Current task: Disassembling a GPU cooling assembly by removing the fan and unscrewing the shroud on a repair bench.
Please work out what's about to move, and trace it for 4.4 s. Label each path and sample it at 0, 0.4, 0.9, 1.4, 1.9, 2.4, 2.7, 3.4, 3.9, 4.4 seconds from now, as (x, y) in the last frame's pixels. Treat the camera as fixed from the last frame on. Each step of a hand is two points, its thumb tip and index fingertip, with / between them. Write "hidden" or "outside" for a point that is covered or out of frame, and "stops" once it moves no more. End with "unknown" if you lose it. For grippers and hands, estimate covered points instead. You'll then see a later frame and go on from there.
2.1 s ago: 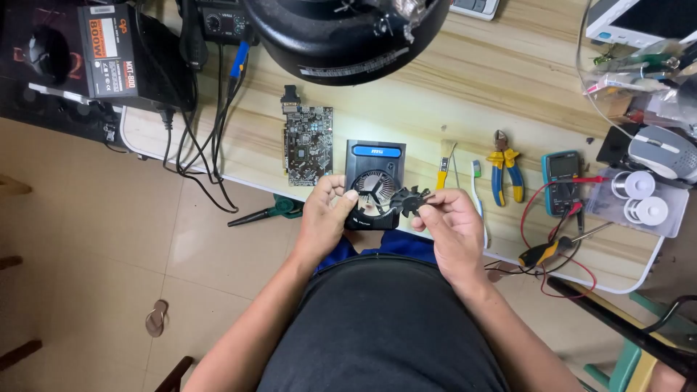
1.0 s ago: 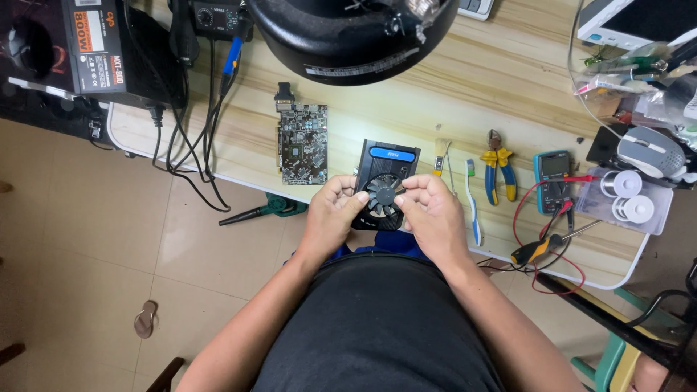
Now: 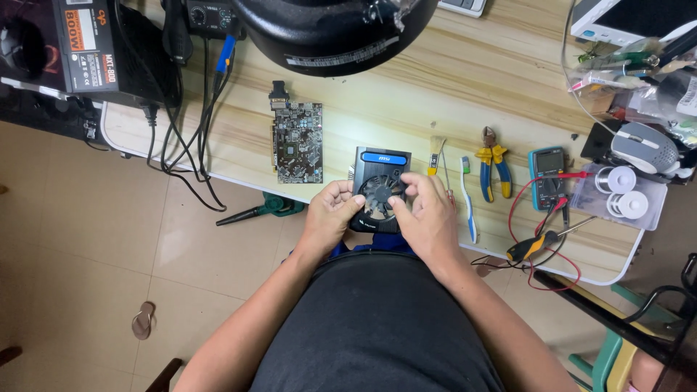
black GPU shroud with blue label: (380, 189) (390, 188) (389, 188) (387, 212) (381, 230) (392, 221) (398, 223) (397, 229) stops
black cooling fan: (381, 196) (389, 197) (388, 197) (386, 211) (386, 215) (401, 213) (406, 214) (405, 220) stops
left hand: (366, 197)/(363, 188) (375, 197)/(372, 183) (375, 199)/(372, 185) (375, 208)/(379, 184) (382, 216)/(385, 218) (402, 225)/(404, 208) (396, 225)/(404, 205) (396, 232)/(400, 219) (410, 217)/(407, 210) (400, 223)/(403, 218)
right hand: (395, 200)/(404, 179) (394, 189)/(396, 182) (385, 198)/(390, 187) (382, 221)/(384, 208) (395, 226)/(380, 222) (402, 271)/(405, 225) (428, 186)/(417, 160) (424, 184)/(427, 180) (420, 182)/(422, 184) (419, 191)/(423, 192)

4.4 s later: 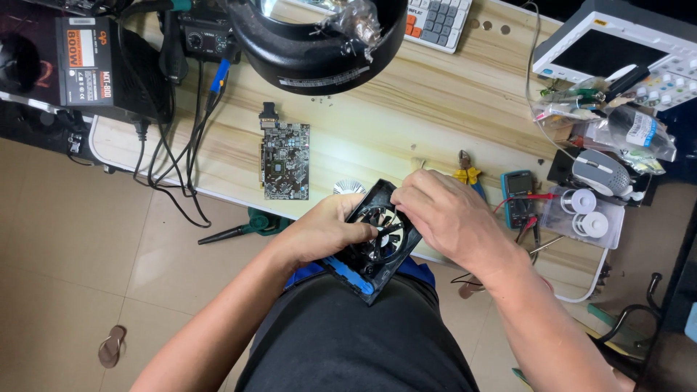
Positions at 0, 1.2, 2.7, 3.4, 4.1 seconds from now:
black GPU shroud with blue label: (374, 241) (379, 221) (350, 198) stops
black cooling fan: (381, 232) (379, 216) (350, 204) stops
left hand: (380, 233)/(383, 229) (340, 189)/(369, 213) (343, 203)/(340, 194) (341, 200)/(329, 185) (325, 229)/(313, 210)
right hand: (398, 202)/(402, 204) (379, 233)/(383, 215) (363, 216)/(373, 198) (363, 210)/(371, 195) (347, 214)/(341, 199)

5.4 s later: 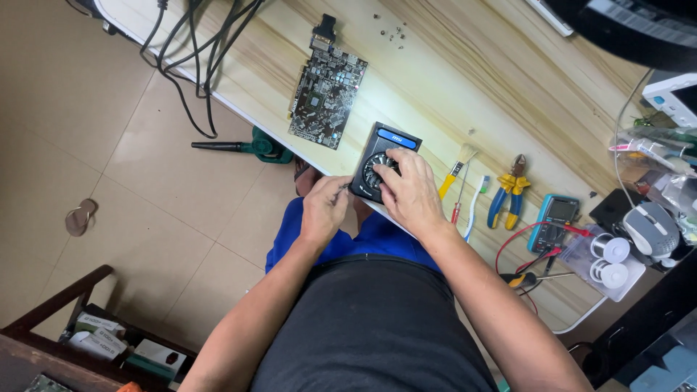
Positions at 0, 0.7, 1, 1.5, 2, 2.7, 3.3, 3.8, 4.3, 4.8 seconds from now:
small red-handled screwdriver: (461, 195) (461, 195) (461, 195) (461, 195) (461, 195) (461, 195) (459, 200) (446, 225) (392, 221) (385, 212)
left hand: (344, 191)/(352, 176) (339, 183)/(349, 177) (340, 181)/(349, 175) (339, 178)/(346, 172) (338, 178)/(343, 173) (353, 191)/(344, 165) (371, 167)/(358, 140) (369, 162)/(360, 150) stops
right hand: (381, 184)/(375, 167) (375, 183)/(375, 166) (370, 189)/(369, 169) (378, 186)/(383, 157) (380, 176)/(387, 159) (369, 181)/(380, 155) (448, 211)/(459, 206) (446, 237)/(439, 217) (388, 220)/(382, 208) (382, 211)/(377, 205)

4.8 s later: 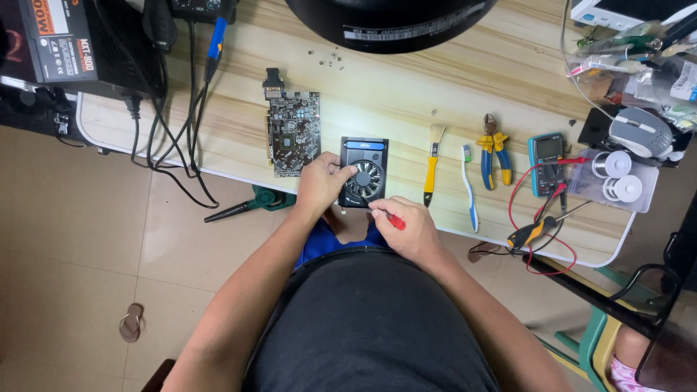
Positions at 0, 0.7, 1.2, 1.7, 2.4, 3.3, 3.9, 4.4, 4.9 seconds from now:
small red-handled screwdriver: (380, 211) (386, 210) (393, 209) (389, 220) (415, 179) (407, 192) stops
right hand: (376, 210)/(369, 207) (380, 210)/(370, 206) (388, 211)/(379, 206) (383, 222)/(373, 216) (395, 202)/(406, 180) (382, 189)/(377, 182) (389, 178)/(392, 147) (382, 174)/(390, 146) (384, 173)/(396, 142)

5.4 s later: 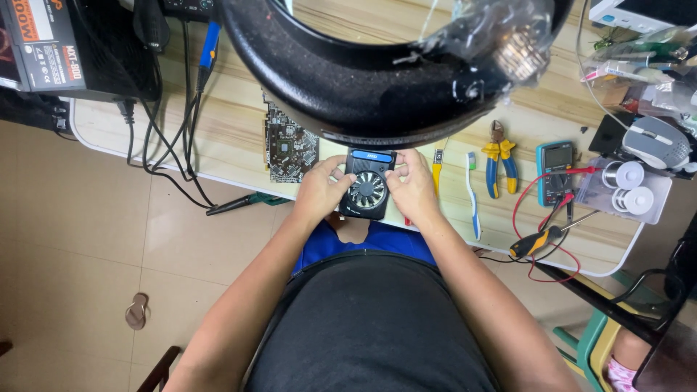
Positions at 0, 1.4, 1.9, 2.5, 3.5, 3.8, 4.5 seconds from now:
black GPU shroud with blue label: (367, 183) (370, 178) (370, 176) (371, 174) (372, 170) stops
black cooling fan: (367, 189) (371, 184) (373, 181) (374, 180) stops
right hand: (388, 174)/(395, 148) (386, 165)/(392, 161) (386, 155)/(390, 146) (385, 155)/(389, 134) stops

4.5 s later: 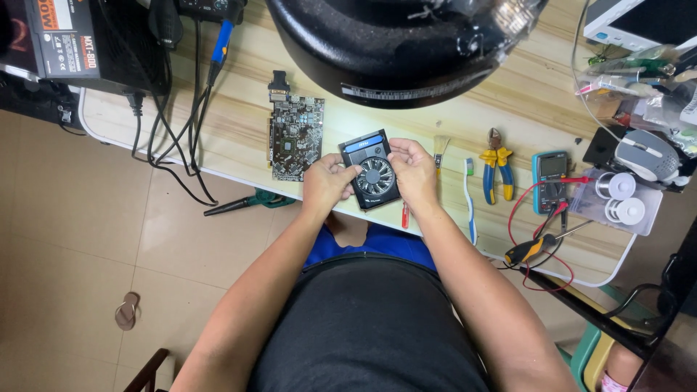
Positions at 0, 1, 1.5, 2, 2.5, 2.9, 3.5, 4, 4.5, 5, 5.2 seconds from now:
small red-handled screwdriver: (405, 206) (405, 206) (405, 206) (410, 188) (421, 192) (440, 250) (456, 261) (452, 245) (423, 212) (404, 218) (404, 221)
left hand: (358, 170)/(350, 164) (358, 170)/(349, 164) (358, 170)/(349, 164) (330, 172)/(325, 171) (328, 136)/(327, 137) (335, 105)/(332, 112) (354, 103)/(352, 103) (348, 128)/(343, 123) (349, 169)/(346, 157) (343, 174)/(338, 157) (345, 178)/(340, 162)
right hand: (389, 158)/(392, 140) (388, 156)/(391, 140) (396, 156)/(396, 141) (401, 201)/(406, 196) (410, 212)/(419, 203) (431, 261)/(431, 258) (443, 280)/(445, 269) (447, 258)/(443, 252) (433, 222)/(422, 208) (414, 219)/(404, 207) (414, 221)/(404, 210)

